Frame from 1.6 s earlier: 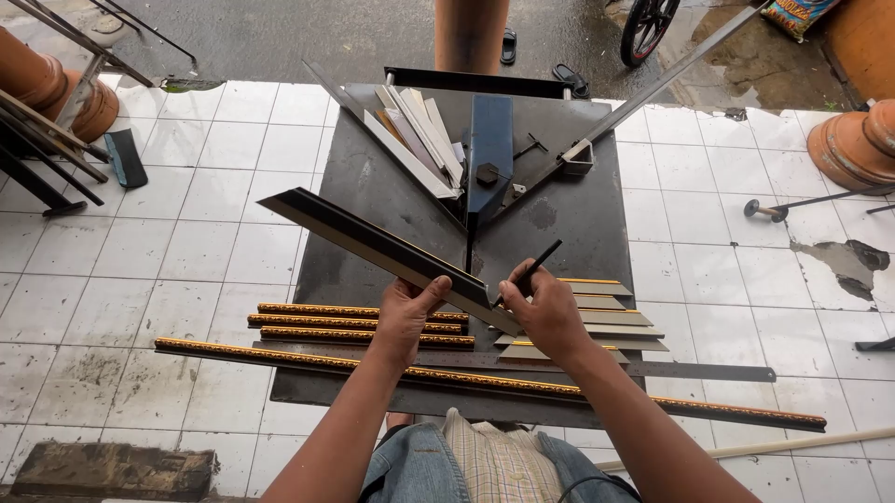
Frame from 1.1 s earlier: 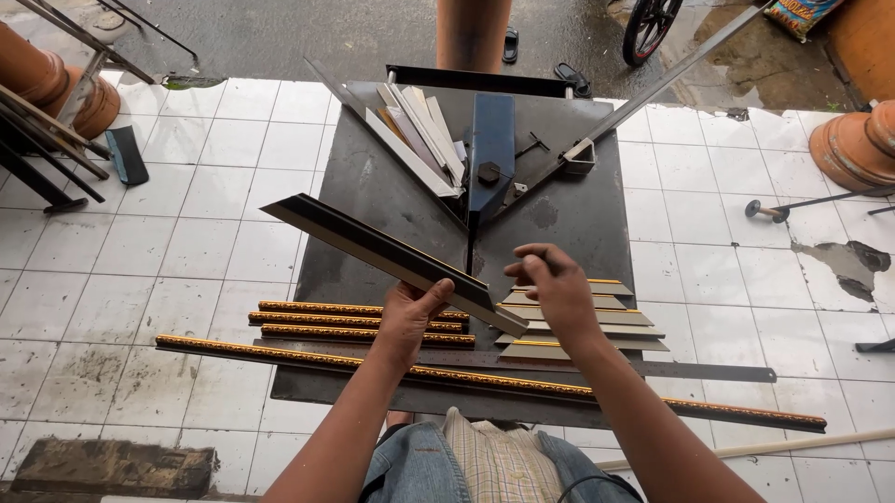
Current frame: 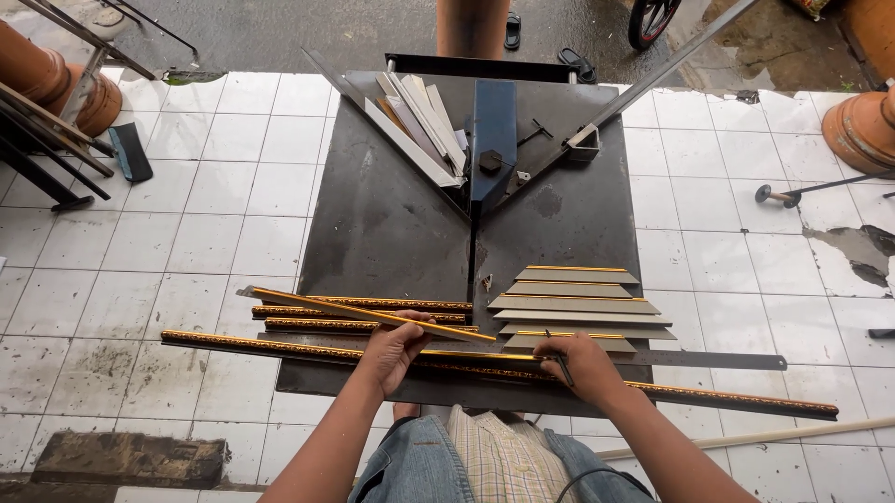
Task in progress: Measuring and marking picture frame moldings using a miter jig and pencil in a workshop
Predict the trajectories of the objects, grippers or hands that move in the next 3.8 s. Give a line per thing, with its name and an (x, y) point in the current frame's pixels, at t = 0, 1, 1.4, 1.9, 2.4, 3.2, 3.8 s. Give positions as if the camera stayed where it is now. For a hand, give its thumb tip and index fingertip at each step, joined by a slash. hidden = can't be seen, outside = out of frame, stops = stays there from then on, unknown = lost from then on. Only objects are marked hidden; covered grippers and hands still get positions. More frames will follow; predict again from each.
longer black and gold frame molding: (369, 314) (372, 296) (388, 221) (525, 228) (508, 204) (506, 186) (509, 188)
left hand: (425, 330)/(422, 315) (420, 319)/(414, 304) (434, 298)/(438, 280) (448, 287)/(440, 276) (450, 265)/(447, 256) (447, 235)/(444, 236) (543, 214)/(550, 183)
right hand: (547, 365)/(538, 353) (522, 327)/(522, 329) (425, 298)/(430, 299) (491, 255)/(485, 266) (500, 219)/(506, 227) (528, 179)/(533, 169) (582, 157)/(581, 161)

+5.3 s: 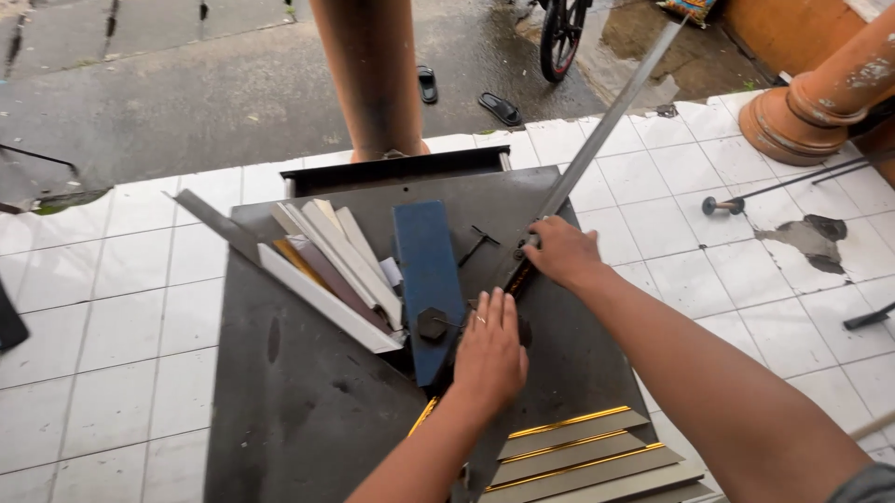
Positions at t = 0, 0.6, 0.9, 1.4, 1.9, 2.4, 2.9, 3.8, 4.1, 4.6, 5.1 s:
longer black and gold frame molding: (468, 349) (479, 339) (477, 341) (477, 343) (474, 356) (472, 367) (473, 369) (473, 351) (476, 353) stops
metal fence stop block: (534, 249) (535, 246) (542, 239) (552, 225) (548, 234) stops
left hand: (517, 352)/(507, 301) (519, 317)/(515, 272) (517, 314)/(517, 279) (521, 321)/(518, 281) (528, 359)/(522, 307) (416, 473)/(397, 458) (418, 470)/(410, 470) (419, 448)/(408, 445) (418, 453)/(406, 453) (423, 437)/(406, 435) (424, 448)/(404, 439)
right hand: (527, 245)/(530, 230) (519, 217)/(518, 213) (542, 202)/(535, 206) (529, 230)/(536, 204) (530, 276)/(542, 260) (482, 394)/(489, 356) (473, 386)/(492, 349) (466, 384)/(480, 345) (464, 385)/(478, 346) (474, 371)/(485, 335) (465, 376)/(489, 338)

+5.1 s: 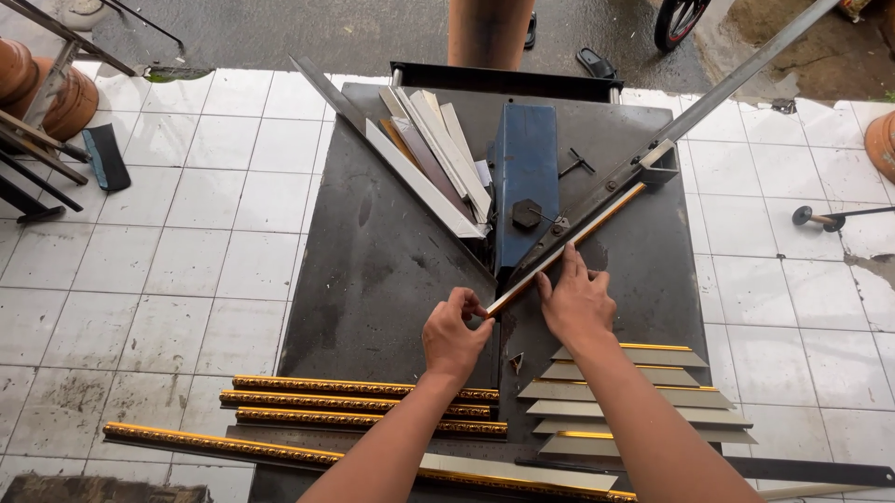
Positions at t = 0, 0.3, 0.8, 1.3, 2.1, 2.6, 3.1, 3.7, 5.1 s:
longer black and gold frame molding: (565, 250) (559, 245) (563, 247) (561, 249) (563, 214) (569, 237) (570, 246) (570, 247) (578, 253)
small molding offcut: hidden hidden hidden hidden (489, 276) (489, 276) (462, 283) (429, 291) (425, 289)
left hand: (489, 324)/(475, 309) (486, 319)/(475, 306) (488, 314)/(481, 311) (455, 308)/(429, 265) (459, 265)/(434, 226) (457, 297)/(433, 255) (518, 353)/(520, 345) (448, 305)/(434, 272) (447, 307)/(419, 274)
right hand: (541, 273)/(570, 247) (533, 267)/(564, 243) (535, 275)/(564, 247) (534, 279)/(570, 248) (535, 239)/(570, 211) (534, 270)/(572, 239) (535, 279)/(571, 246) (535, 280)/(572, 247) (542, 289)/(533, 285)

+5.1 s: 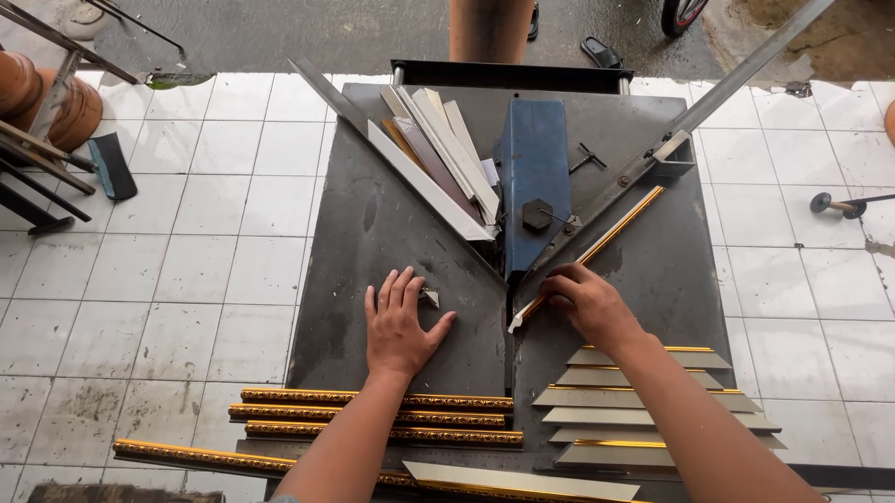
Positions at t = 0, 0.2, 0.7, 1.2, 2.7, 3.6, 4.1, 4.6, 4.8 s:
longer black and gold frame molding: (587, 256) (585, 253) (581, 246) (581, 245) (578, 207) (579, 238) (587, 249) (586, 250) (582, 243)
left hand: (453, 315)/(423, 282) (453, 315)/(423, 282) (454, 315)/(423, 282) (453, 315)/(424, 282) (456, 277)/(431, 247) (452, 306)/(428, 275) stops
right hand: (551, 294)/(542, 290) (549, 293)/(541, 282) (558, 271)/(585, 238) (546, 281)/(585, 244) (539, 246)/(581, 211) (544, 276)/(584, 238) (543, 299)/(539, 282) (550, 297)/(543, 291) (547, 293)/(540, 280)

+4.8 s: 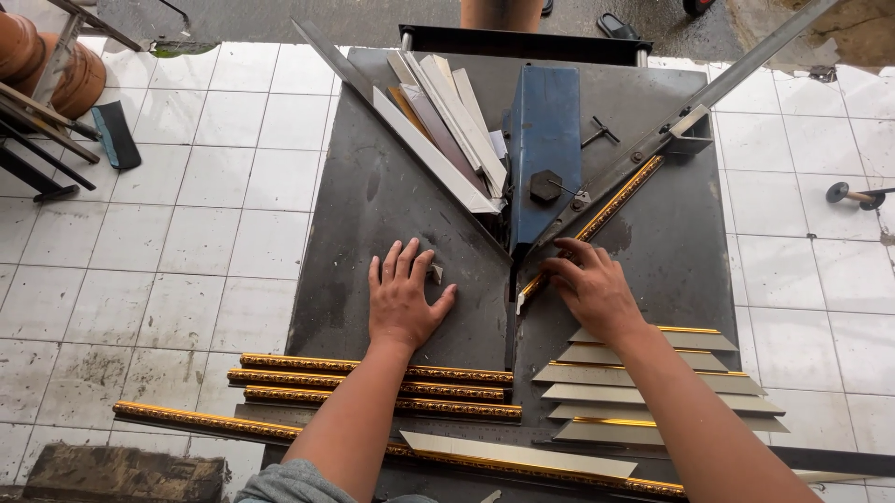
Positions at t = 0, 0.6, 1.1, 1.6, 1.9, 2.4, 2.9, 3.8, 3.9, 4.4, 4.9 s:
right hand: (551, 278)/(545, 265) (551, 255)/(588, 218) (552, 256)/(594, 221) (550, 257)/(593, 222) (549, 263)/(592, 227) (552, 261)/(594, 226) (555, 274)/(565, 235) (552, 279)/(546, 262) (552, 275)/(559, 247) (556, 250)/(594, 218) (552, 257)/(593, 222)

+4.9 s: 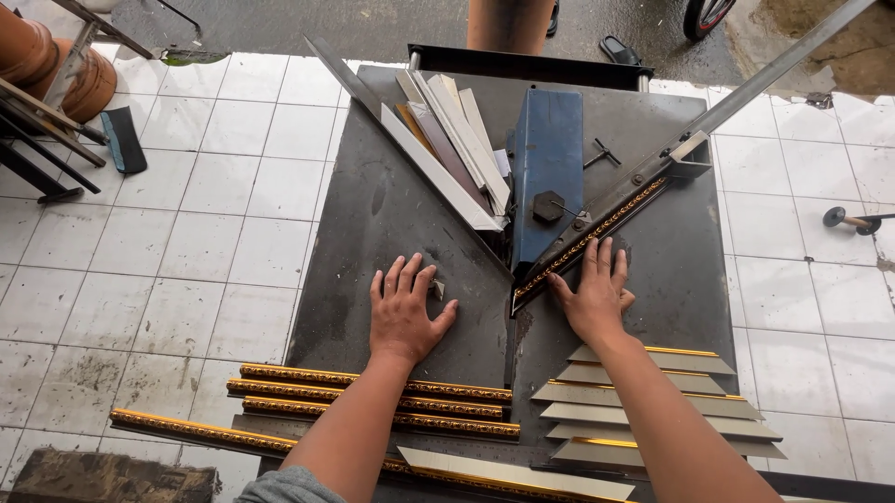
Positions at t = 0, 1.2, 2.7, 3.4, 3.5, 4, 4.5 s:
right hand: (552, 273)/(593, 239) (553, 271)/(593, 239) (560, 289)/(555, 266) (559, 293)/(550, 282) (554, 291)/(546, 272) (560, 261)/(598, 230) (552, 264)/(596, 231)

